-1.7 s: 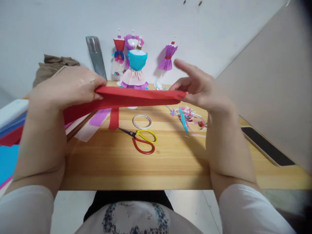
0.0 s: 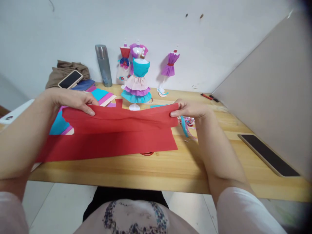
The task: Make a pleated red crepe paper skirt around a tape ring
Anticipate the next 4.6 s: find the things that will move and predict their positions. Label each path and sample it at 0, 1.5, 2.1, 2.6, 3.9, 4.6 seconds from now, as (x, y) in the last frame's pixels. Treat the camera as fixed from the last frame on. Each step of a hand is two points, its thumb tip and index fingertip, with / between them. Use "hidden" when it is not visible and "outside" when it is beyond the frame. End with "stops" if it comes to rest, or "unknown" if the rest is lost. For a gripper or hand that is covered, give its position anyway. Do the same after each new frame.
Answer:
large red crepe paper sheet: (110, 133) (114, 149) (112, 153) (111, 147) (98, 125) (99, 125)
scissors with red and yellow handles: (147, 153) (147, 153) (137, 133) (144, 108) (180, 75) (180, 76)
left hand: (101, 115)/(96, 119) (114, 160)/(115, 162) (116, 158)/(115, 160) (119, 145)/(117, 148) (115, 125)/(116, 123) (122, 115)/(118, 115)
right hand: (168, 116)/(168, 118) (155, 122)/(150, 125) (145, 132)/(142, 133) (150, 109)/(156, 106) (181, 83)/(171, 79) (181, 75)/(170, 79)

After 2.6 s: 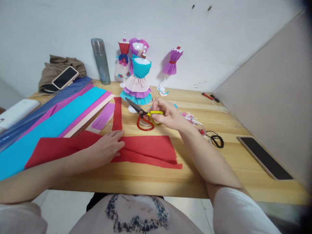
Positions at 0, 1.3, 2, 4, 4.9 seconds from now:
large red crepe paper sheet: (110, 151) (96, 128) (97, 128) (103, 126) (104, 125)
scissors with red and yellow handles: (145, 115) (187, 85) (187, 86) (180, 114) (177, 123)
left hand: (118, 149)/(116, 152) (114, 127)/(114, 126) (121, 117)/(117, 118) (134, 107)/(130, 106) (135, 106)/(129, 108)
right hand: (151, 115)/(157, 111) (187, 91)/(175, 83) (187, 83)/(174, 83) (175, 109)/(170, 109) unknown

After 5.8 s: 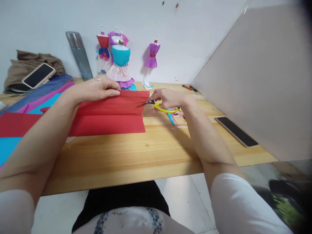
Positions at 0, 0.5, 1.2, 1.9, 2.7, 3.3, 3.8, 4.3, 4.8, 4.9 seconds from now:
scissors with red and yellow handles: (160, 108) (159, 105) (158, 103) stops

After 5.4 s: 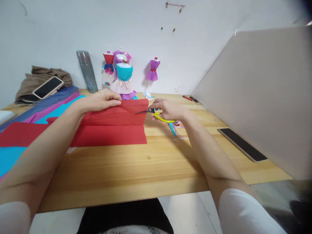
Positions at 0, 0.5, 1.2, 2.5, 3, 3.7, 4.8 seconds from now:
scissors with red and yellow handles: (156, 114) (154, 115) (154, 115) hidden (149, 116) stops

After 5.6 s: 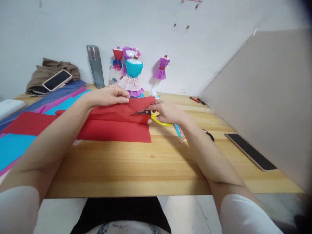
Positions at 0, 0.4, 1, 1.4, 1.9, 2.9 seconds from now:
scissors with red and yellow handles: (152, 116) (150, 116) (149, 116) (148, 116) (146, 118) (145, 118)

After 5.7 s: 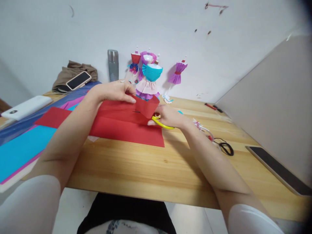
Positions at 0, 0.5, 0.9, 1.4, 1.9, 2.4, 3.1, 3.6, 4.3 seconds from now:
scissors with red and yellow handles: (154, 118) (154, 118) (151, 119) (148, 119) (147, 119) (147, 118) (147, 117) (147, 117) (161, 119)

